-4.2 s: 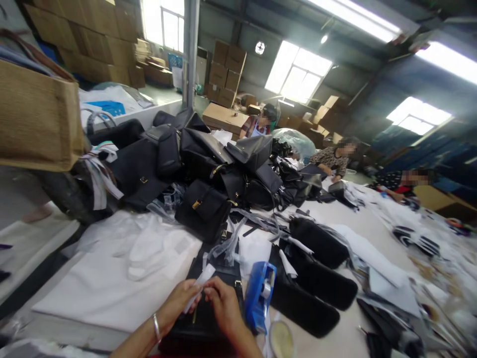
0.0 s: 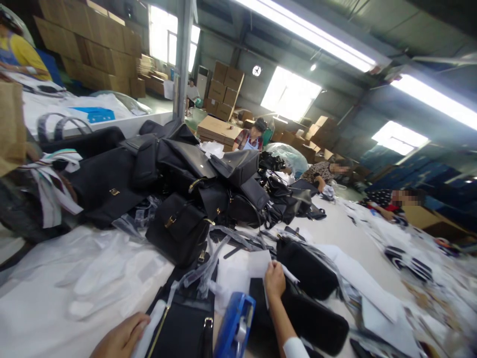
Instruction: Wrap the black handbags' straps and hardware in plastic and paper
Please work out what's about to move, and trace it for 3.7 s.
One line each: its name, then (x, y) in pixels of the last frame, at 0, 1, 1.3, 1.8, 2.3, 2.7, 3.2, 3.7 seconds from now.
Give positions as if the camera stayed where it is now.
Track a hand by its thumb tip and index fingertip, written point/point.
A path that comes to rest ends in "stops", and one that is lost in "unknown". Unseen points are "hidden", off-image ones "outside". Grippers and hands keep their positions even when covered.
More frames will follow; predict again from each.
white wrapping paper sheet: (258, 264) (181, 324) (205, 333) (223, 350) (227, 356) (230, 353) (229, 356) (223, 349)
black handbag strap with gold buckle: (208, 329) (216, 318) (223, 329) (230, 339) (231, 344) (232, 339) (234, 329) (229, 325)
right hand: (274, 263)/(271, 264) (208, 331)/(215, 302) (225, 324)/(220, 331) (237, 328)/(235, 327) (240, 330)/(236, 326) (244, 323)/(240, 318) unknown

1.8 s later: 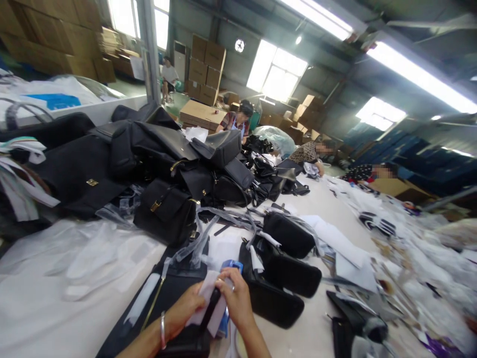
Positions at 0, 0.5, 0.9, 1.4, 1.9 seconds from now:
left hand: (211, 306)/(222, 287) (220, 294)/(224, 289) (221, 292)/(224, 287) (219, 290)/(222, 282) (216, 287)/(220, 280)

